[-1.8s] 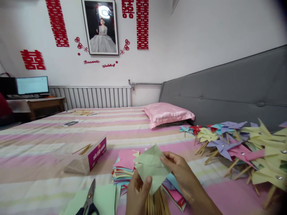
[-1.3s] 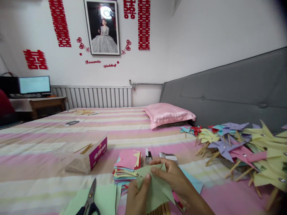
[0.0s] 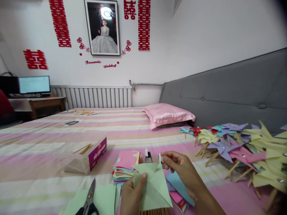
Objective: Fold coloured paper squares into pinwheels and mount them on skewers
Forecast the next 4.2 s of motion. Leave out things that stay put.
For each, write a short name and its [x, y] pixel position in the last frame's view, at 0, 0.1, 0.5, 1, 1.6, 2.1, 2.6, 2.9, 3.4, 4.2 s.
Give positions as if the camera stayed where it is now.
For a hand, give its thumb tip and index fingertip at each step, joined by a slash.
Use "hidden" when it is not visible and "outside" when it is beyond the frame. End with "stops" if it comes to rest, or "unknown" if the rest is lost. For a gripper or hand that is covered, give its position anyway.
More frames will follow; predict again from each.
left hand: [147, 173]/[149, 178] [146, 172]/[147, 176] [144, 169]/[147, 171] [148, 175]/[152, 183] [149, 175]/[155, 184] [151, 177]/[155, 183] [154, 181]/[155, 185] [155, 180]/[153, 182] [153, 178]/[153, 176] [154, 181]/[154, 177]
right hand: [162, 156]/[160, 156] [164, 156]/[162, 156] [165, 183]/[157, 180] [162, 196]/[159, 196] [157, 186]/[158, 188] [159, 183]/[160, 186] [160, 181]/[161, 183] [157, 181]/[156, 171] [156, 176]/[152, 152] [157, 163]/[156, 155]

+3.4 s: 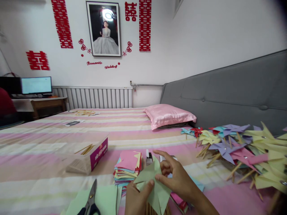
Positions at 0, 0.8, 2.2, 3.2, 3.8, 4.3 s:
light green paper square (pinwheel): [155, 185] [156, 186] [142, 175] [143, 175] [142, 174] [145, 175]
left hand: [155, 179]/[154, 176] [156, 181]/[155, 178] [144, 172]/[143, 173] [147, 173]/[145, 171] [146, 173]/[143, 170] [147, 173]/[146, 167]
right hand: [158, 177]/[153, 153] [159, 163]/[158, 155] [149, 177]/[151, 183] [150, 172]/[155, 178] [149, 172]/[154, 176] [149, 169]/[154, 154]

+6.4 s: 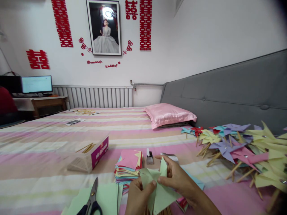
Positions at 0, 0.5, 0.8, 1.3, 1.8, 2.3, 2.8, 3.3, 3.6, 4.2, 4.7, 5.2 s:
light green paper square (pinwheel): [158, 186] [157, 186] [157, 187] [146, 177] [143, 173] [141, 171] [142, 171] [143, 171] [143, 171] [141, 172] [146, 173] [160, 183]
left hand: [158, 180]/[159, 182] [158, 180]/[158, 180] [158, 181]/[158, 182] [146, 173]/[145, 173] [144, 170]/[141, 167] [144, 170]/[142, 168] [142, 170]/[142, 168] [145, 171]/[144, 170] [146, 170]/[145, 169] [144, 170]/[143, 167] [148, 171]/[147, 169] [156, 178]/[157, 181]
right hand: [158, 180]/[155, 157] [157, 174]/[156, 156] [159, 163]/[159, 154] [161, 169]/[158, 163] [153, 189]/[144, 182] [146, 177]/[147, 182] [146, 170]/[148, 177] [146, 168]/[151, 175] [147, 168]/[151, 175] [146, 172]/[152, 174] [149, 170]/[155, 154] [161, 178]/[158, 156]

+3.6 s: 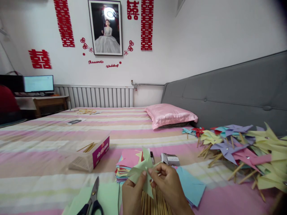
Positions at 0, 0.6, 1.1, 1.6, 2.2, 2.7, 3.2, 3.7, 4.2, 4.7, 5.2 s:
light green paper square (pinwheel): [144, 171] [143, 172] [147, 172] [161, 183] [159, 185] [139, 171] [140, 170] [142, 168] [144, 168] [144, 168] [140, 168]
left hand: [147, 170]/[146, 169] [145, 170]/[144, 167] [149, 171]/[149, 168] [158, 178]/[158, 181] [160, 186]/[157, 189] [140, 170]/[138, 173] [142, 170]/[138, 173] [142, 170]/[143, 175] [147, 172]/[147, 177] [148, 172]/[147, 177] [140, 170]/[140, 173]
right hand: [148, 167]/[153, 175] [147, 171]/[153, 174] [150, 170]/[156, 154] [163, 178]/[159, 156] [162, 185]/[156, 156] [158, 186]/[148, 176] [143, 185]/[140, 187] [146, 173]/[146, 178] [148, 172]/[148, 178] [148, 172]/[148, 177] [160, 164]/[160, 164]

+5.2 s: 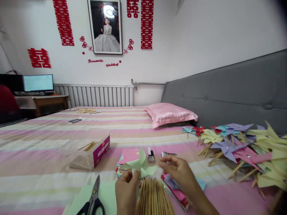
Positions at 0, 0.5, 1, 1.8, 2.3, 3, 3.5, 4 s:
small silver thumbtack: hidden hidden hidden hidden hidden [158, 165] [145, 172] [147, 173]
left hand: [141, 169]/[140, 172] [137, 168]/[136, 169] [139, 168]/[137, 169] [140, 168]/[140, 171] [141, 168]/[140, 170] [144, 169]/[143, 171] [147, 171]/[145, 175] [148, 170]/[146, 177]
right hand: [160, 162]/[160, 163] [160, 174]/[151, 168] [164, 176]/[156, 170] [161, 175]/[156, 178] [161, 175]/[157, 178] [160, 163]/[159, 166] [147, 172]/[147, 176] [148, 171]/[149, 177]

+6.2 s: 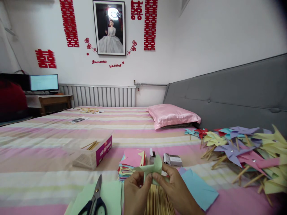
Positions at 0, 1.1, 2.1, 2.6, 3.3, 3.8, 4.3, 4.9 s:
light green paper square (pinwheel): [152, 169] [155, 170] [174, 158] [175, 159] [175, 160] [174, 161] [174, 171] [176, 171]
wooden skewer: hidden hidden hidden hidden [149, 172] [145, 164] [166, 169] [168, 169]
left hand: [153, 173]/[153, 174] [156, 175]/[156, 175] [156, 184]/[154, 199] unknown
right hand: [153, 173]/[147, 162] [155, 171]/[150, 165] [177, 158]/[171, 155] [180, 160]/[171, 156] [176, 163]/[169, 157] [174, 165]/[168, 159] [176, 166]/[172, 164] [177, 167]/[172, 165]

